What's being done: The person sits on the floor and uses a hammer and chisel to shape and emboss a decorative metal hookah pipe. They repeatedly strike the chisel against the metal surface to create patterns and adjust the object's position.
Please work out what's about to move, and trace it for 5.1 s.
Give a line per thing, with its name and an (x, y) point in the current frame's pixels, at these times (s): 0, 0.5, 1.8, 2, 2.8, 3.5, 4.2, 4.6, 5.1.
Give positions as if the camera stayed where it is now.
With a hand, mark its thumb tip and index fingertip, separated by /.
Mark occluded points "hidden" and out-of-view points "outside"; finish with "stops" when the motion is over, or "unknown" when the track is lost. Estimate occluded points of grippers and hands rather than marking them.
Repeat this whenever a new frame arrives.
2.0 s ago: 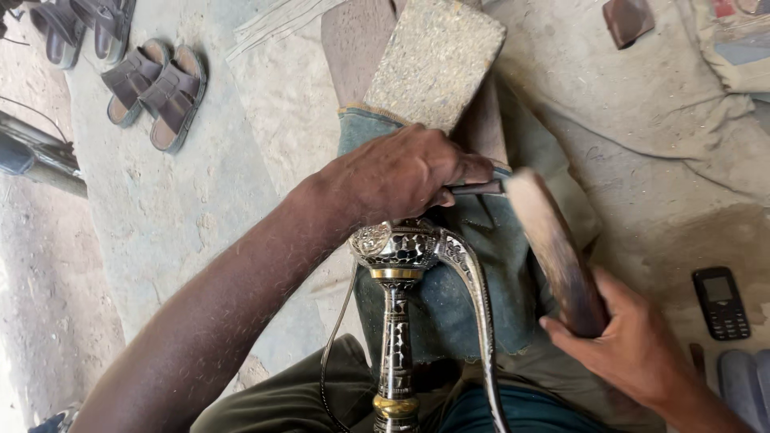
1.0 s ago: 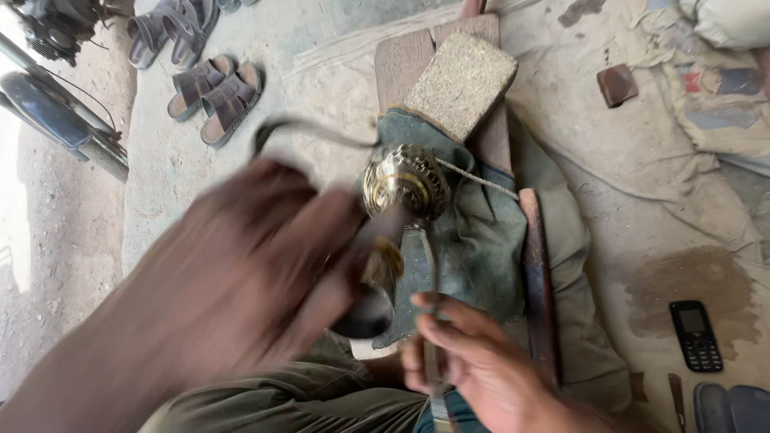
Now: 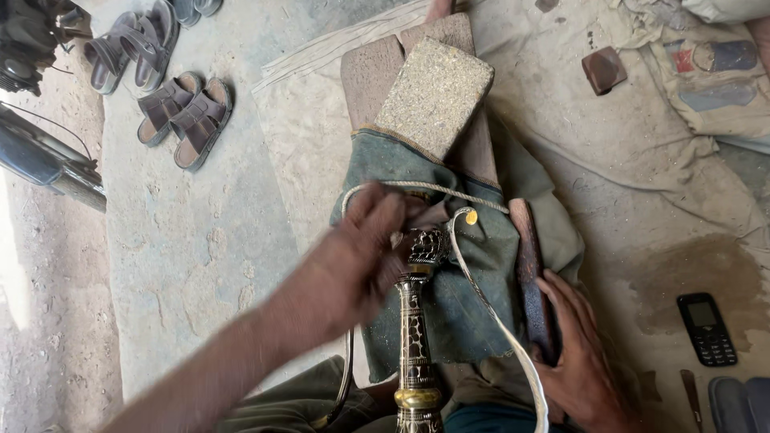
engraved metal hookah vessel: (413, 277) (395, 270) stops
wooden mallet stick: (532, 279) (645, 277) (566, 240) (572, 243) (569, 262) (529, 276) (572, 282) (560, 282) (566, 266)
small metal chisel: (423, 216) (433, 168) (451, 181) (452, 185) (453, 190) (455, 194) (459, 199) (460, 202) (425, 172)
left hand: (406, 244)/(432, 211) (425, 191)/(437, 165) (444, 197)/(465, 169) (442, 200)/(465, 173) (442, 208)/(473, 180) (443, 209)/(476, 186) (444, 215)/(478, 190) (444, 217)/(480, 193) (425, 193)/(427, 168)
right hand: (516, 348)/(547, 276) (603, 346)/(635, 261) (545, 300)/(575, 268) (541, 307)/(571, 282) (526, 320)/(550, 291) (524, 335)/(551, 314) (528, 339)/(551, 319) (523, 335)/(549, 321) (553, 337)/(578, 310)

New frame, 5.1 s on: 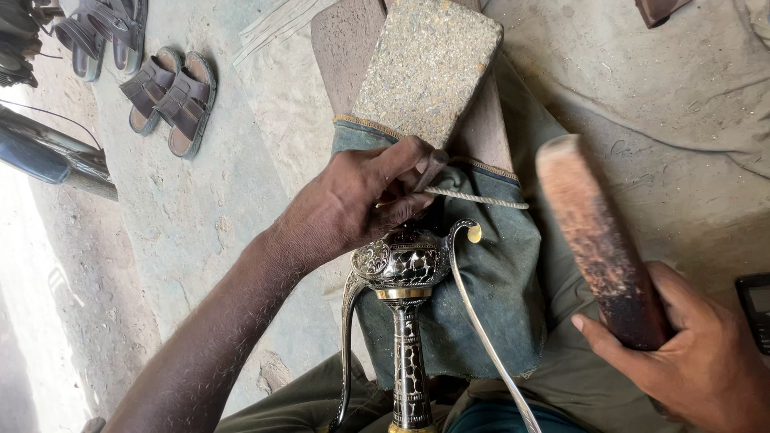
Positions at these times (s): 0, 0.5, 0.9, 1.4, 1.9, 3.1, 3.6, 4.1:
wooden mallet stick: (602, 250) (568, 238) (656, 254) (575, 254) (602, 251) outside (755, 259) outside
small metal chisel: (428, 173) (428, 188) (471, 183) (480, 187) (465, 182) (413, 181) (398, 178) (400, 187)
left hand: (431, 199)/(430, 167) (433, 204)/(445, 170) (459, 201)/(489, 167) (457, 194)/(497, 170) (456, 187)/(480, 159) (420, 212)/(417, 183) (405, 206)/(404, 183) (401, 224)/(406, 178)
right hand: (586, 329)/(615, 300) (607, 313)/(625, 273) (606, 297)/(623, 251) (561, 314)/(576, 286) (597, 317)/(618, 300) (663, 234)/(659, 190) (670, 301)/(687, 279) (714, 254)/(723, 226)

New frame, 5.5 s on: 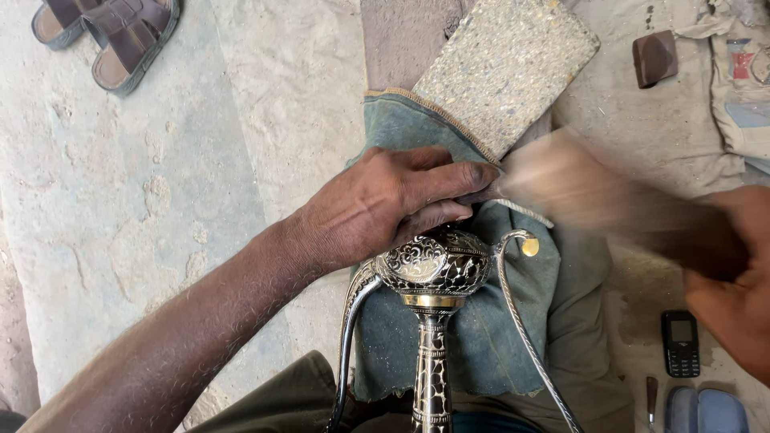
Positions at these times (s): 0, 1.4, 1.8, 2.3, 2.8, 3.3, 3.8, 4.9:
wooden mallet stick: (632, 207) (731, 232) (667, 233) (738, 216) (605, 172) (611, 171) (591, 198) (619, 212)
small metal chisel: (484, 192) (500, 215) (500, 218) (470, 175) (428, 184) (440, 191) (437, 202) (456, 214)
left hand: (467, 221)/(490, 176) (468, 230)/(506, 201) (470, 221)/(506, 204) (461, 209)/(475, 181) (435, 219)/(422, 192) (438, 225)/(437, 188) (438, 225)/(443, 187) (441, 232)/(459, 194)
right hand: (678, 253)/(678, 227) (650, 261)/(666, 249) (657, 277)/(665, 259) (660, 261)/(676, 246) (725, 227)/(705, 166) (689, 224)/(668, 186) (691, 231)/(683, 184) (664, 249)/(686, 206)

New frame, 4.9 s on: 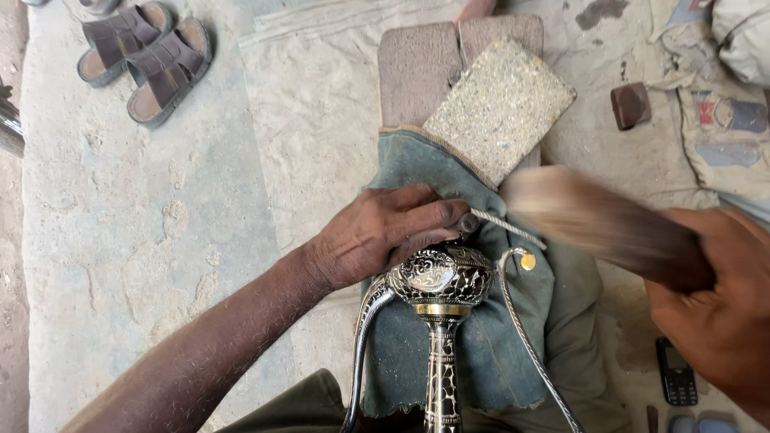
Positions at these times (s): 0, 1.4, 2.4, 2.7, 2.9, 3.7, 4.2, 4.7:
wooden mallet stick: (611, 231) (657, 268) (652, 213) (577, 232) (577, 237) (647, 231) (573, 246) (613, 243)
small metal chisel: (466, 225) (487, 182) (501, 191) (498, 191) (499, 193) (504, 200) (505, 207) (505, 210)
left hand: (452, 241)/(469, 208) (486, 216)/(496, 181) (492, 212)/(503, 176) (488, 212)/(503, 176) (487, 215)/(505, 176) (490, 222)/(507, 188) (493, 222)/(517, 191) (494, 224)/(513, 195)
right hand: (653, 265)/(670, 225) (607, 303)/(624, 259) (624, 293)/(647, 251) (609, 289)/(627, 247) (605, 288)/(621, 253) (597, 289)/(616, 261) (592, 295)/(611, 268) (601, 287)/(619, 266)

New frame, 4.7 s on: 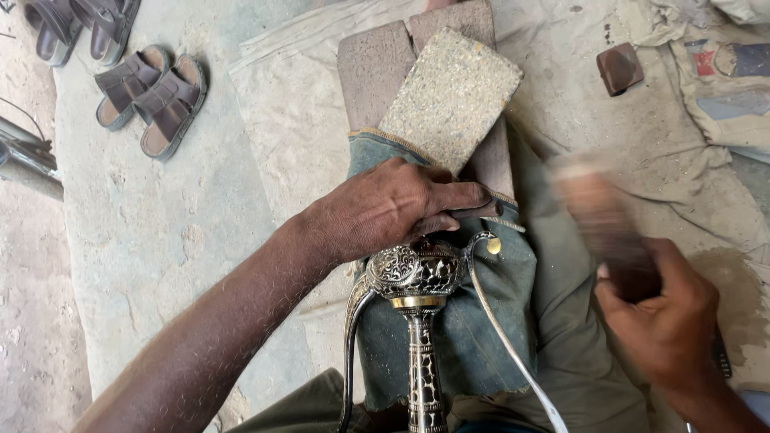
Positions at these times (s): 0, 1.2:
wooden mallet stick: (608, 231) (621, 241)
right hand: (601, 279)/(616, 255) (571, 301)/(587, 276)

